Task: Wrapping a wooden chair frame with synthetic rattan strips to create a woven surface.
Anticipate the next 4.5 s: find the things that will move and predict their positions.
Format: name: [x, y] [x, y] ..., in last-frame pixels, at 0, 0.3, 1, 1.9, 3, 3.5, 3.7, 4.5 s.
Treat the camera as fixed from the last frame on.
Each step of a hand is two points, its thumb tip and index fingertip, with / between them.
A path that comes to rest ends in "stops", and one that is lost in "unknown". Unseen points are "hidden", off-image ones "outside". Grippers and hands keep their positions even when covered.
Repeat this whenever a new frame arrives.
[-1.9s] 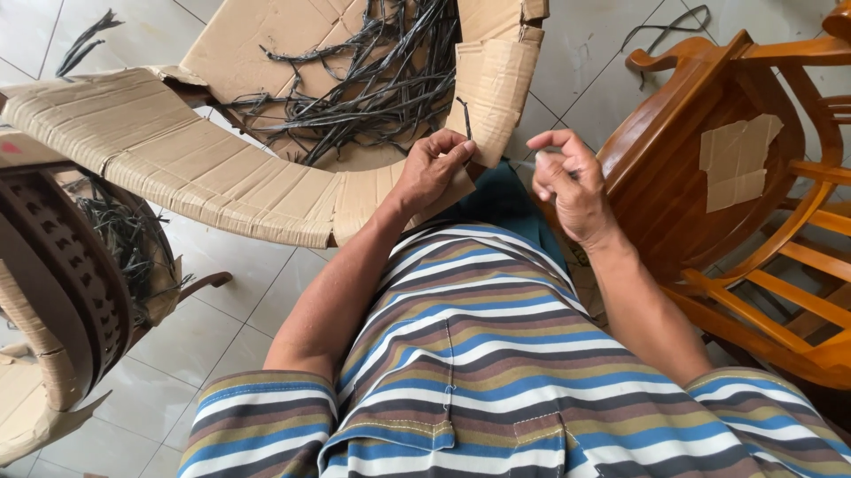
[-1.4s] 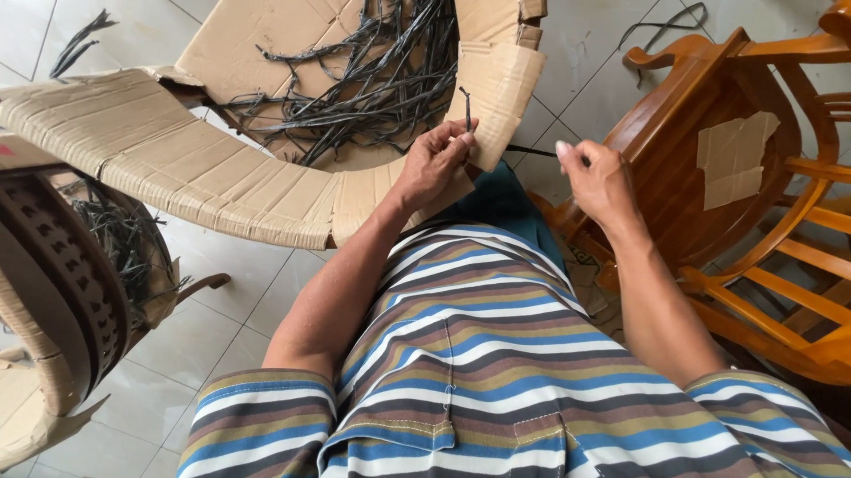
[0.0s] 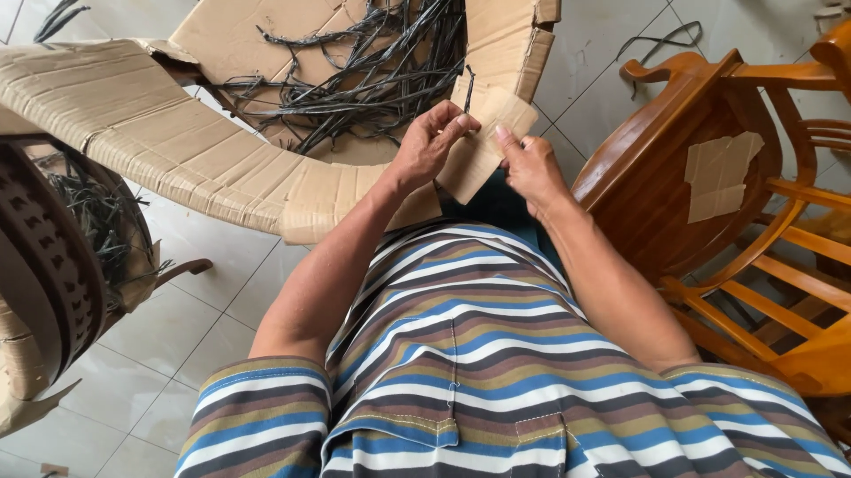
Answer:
small cardboard piece: [485, 143] [492, 145] [490, 147] [493, 145] [499, 127] [493, 116] [469, 131] [484, 126]
dark synthetic strip: [467, 101] [459, 115] [451, 119] [474, 124] [522, 135] [492, 143] [488, 134] [490, 118]
left hand: [471, 117]/[475, 126] [467, 127]/[474, 135] [454, 124]/[459, 132] [469, 134]/[471, 140] [501, 135]/[505, 139] [502, 153]/[496, 156] [503, 156]/[494, 159] [499, 126]/[495, 146]
right hand: [501, 123]/[503, 159] [522, 136]/[529, 153] [542, 231]/[544, 238] [530, 166]/[528, 186] [564, 135]/[557, 156] [497, 131]/[496, 152] [464, 90]/[471, 120] [504, 138]/[505, 127]

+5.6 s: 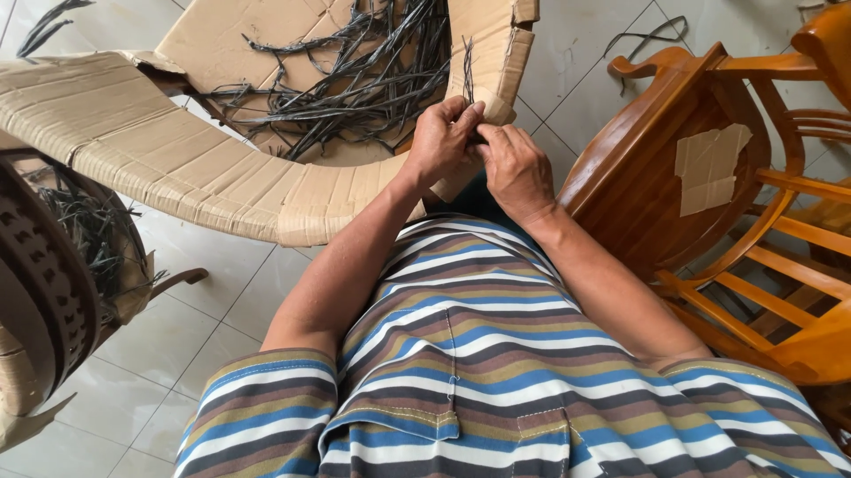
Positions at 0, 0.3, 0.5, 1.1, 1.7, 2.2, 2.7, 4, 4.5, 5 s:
dark synthetic strip: [472, 113] [473, 108] [473, 112] [465, 149] [471, 154] [474, 157] [475, 159] [468, 156] [470, 159] [490, 157]
left hand: [478, 106]/[477, 127] [478, 105]/[475, 123] [475, 106]/[472, 120] [456, 106]/[451, 104] [472, 170]/[461, 173] [457, 165]/[447, 175] [452, 179]/[445, 188] [452, 156]/[450, 164] [452, 156]/[451, 158] [475, 141]/[476, 158]
right hand: [481, 145]/[479, 131] [482, 146]/[481, 148] [485, 146]/[484, 151] [477, 158]/[475, 165] [477, 156]/[476, 161] [497, 160]/[503, 168] [500, 160]/[500, 170] [502, 166]/[505, 178] [496, 175]/[499, 191] [555, 179]/[555, 192]

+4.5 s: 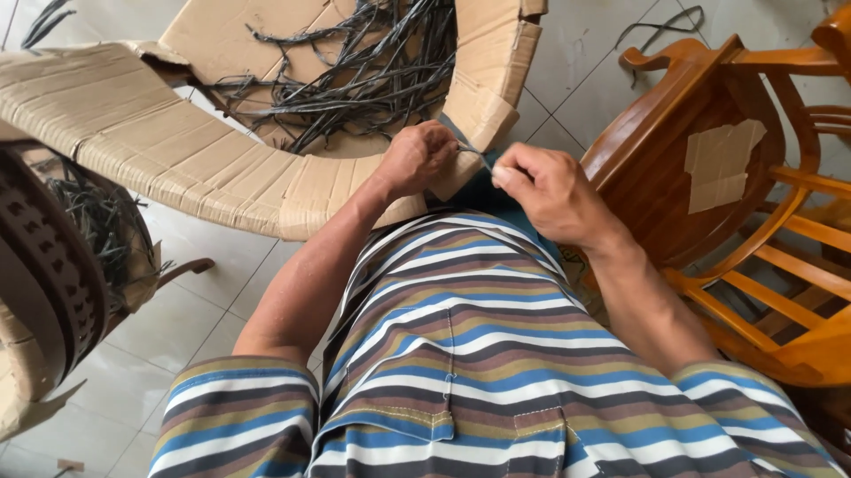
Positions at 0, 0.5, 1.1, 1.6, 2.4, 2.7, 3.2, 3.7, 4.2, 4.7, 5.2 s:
dark synthetic strip: [473, 153] [493, 151] [491, 147] [489, 147] [502, 139] [487, 129] [479, 125] [486, 126] [483, 128] stops
left hand: [455, 149]/[454, 151] [479, 134]/[479, 152] [482, 120]/[475, 135] [461, 146]/[459, 147] [498, 154]/[497, 141] [489, 142]/[486, 140] [487, 126]/[481, 130] [478, 136]/[465, 103] [482, 144]/[467, 108] [476, 143]/[462, 105] [474, 141]/[476, 138]
right hand: [498, 170]/[502, 186] [560, 173]/[559, 187] [566, 165]/[564, 178] [569, 160]/[569, 175] [534, 134]/[535, 152] [514, 123]/[502, 105] [500, 132]/[494, 133] [489, 130]/[496, 134] [492, 131]/[491, 127] [489, 136]/[485, 132] [488, 138]/[482, 142]

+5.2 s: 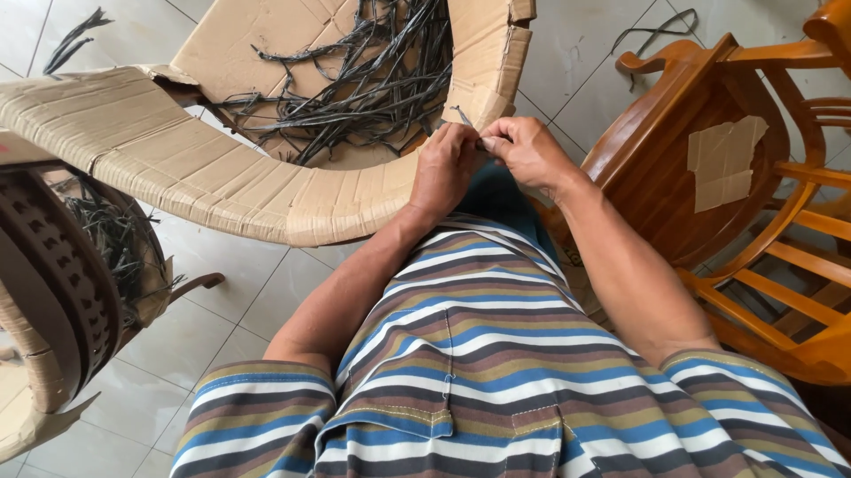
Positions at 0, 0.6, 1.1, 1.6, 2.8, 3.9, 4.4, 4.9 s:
dark synthetic strip: hidden hidden hidden hidden hidden [341, 74] [365, 125] [359, 169]
left hand: [470, 145]/[472, 141] [479, 151]/[476, 151] [473, 149]/[467, 151] [425, 182]/[417, 177] [347, 200]/[332, 216] [323, 194]/[315, 202] [327, 203]/[323, 208] [358, 195]/[363, 197]
right hand: [483, 141]/[478, 145] [481, 140]/[482, 144] [496, 131]/[503, 140] [546, 148]/[542, 152] [382, 214]/[384, 199] [361, 77]/[350, 66] [365, 32]/[358, 28] [393, 178]/[387, 176]

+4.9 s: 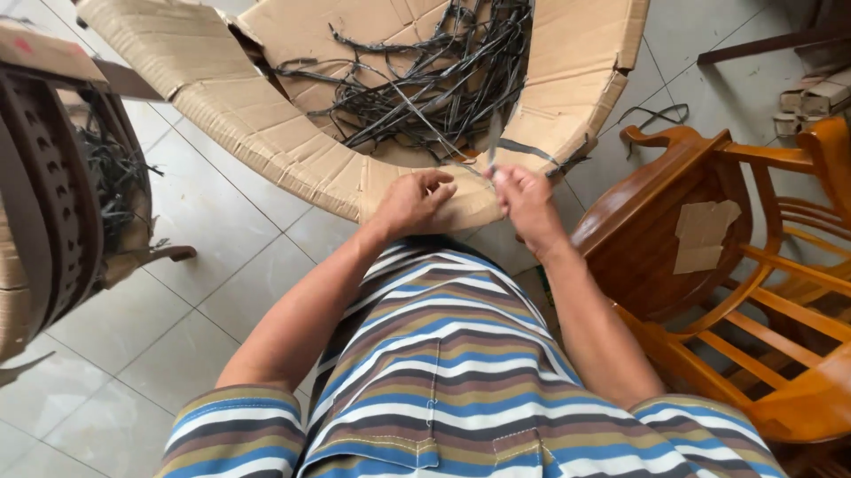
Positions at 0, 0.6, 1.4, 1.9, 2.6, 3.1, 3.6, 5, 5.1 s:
dark synthetic strip: [465, 159] [531, 223] [508, 194] [500, 199] [560, 225] [481, 197] [550, 242] [487, 206] [490, 214]
left hand: [452, 185]/[451, 188] [457, 180]/[451, 162] [485, 187]/[483, 183] [457, 157]/[445, 152] [470, 169]/[456, 163] [469, 173]/[459, 165] [452, 159]/[439, 157] [480, 191]/[470, 180] [479, 190]/[469, 179]
right hand: [500, 175]/[489, 173] [611, 211]/[599, 209] [553, 221]/[583, 190] [539, 238]/[531, 223] [632, 266]/[643, 259] [493, 218]/[489, 197] [628, 300]/[624, 319] [505, 221]/[506, 225] [516, 224]/[512, 229]

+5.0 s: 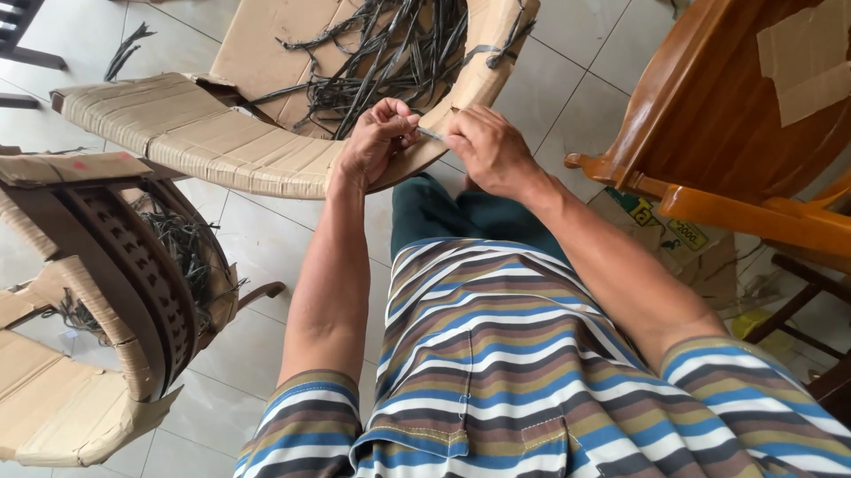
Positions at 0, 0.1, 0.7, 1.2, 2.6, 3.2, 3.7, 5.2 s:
dark synthetic strip: [429, 134] [436, 140] [431, 138] [426, 147] [408, 132] [391, 119] [372, 87] [369, 128]
left hand: [421, 123]/[409, 116] [421, 123]/[408, 116] [416, 118]/[408, 109] [406, 117]/[399, 113] [399, 125]/[396, 138] [388, 114]/[391, 122] [367, 95]/[371, 115] [382, 136]/[386, 149]
right hand: [444, 140]/[452, 145] [455, 137]/[458, 145] [438, 169]/[446, 169] [457, 165]/[450, 160] [435, 199]/[432, 204] [419, 203]/[417, 212] [408, 203]/[415, 219] [353, 154]/[347, 146]

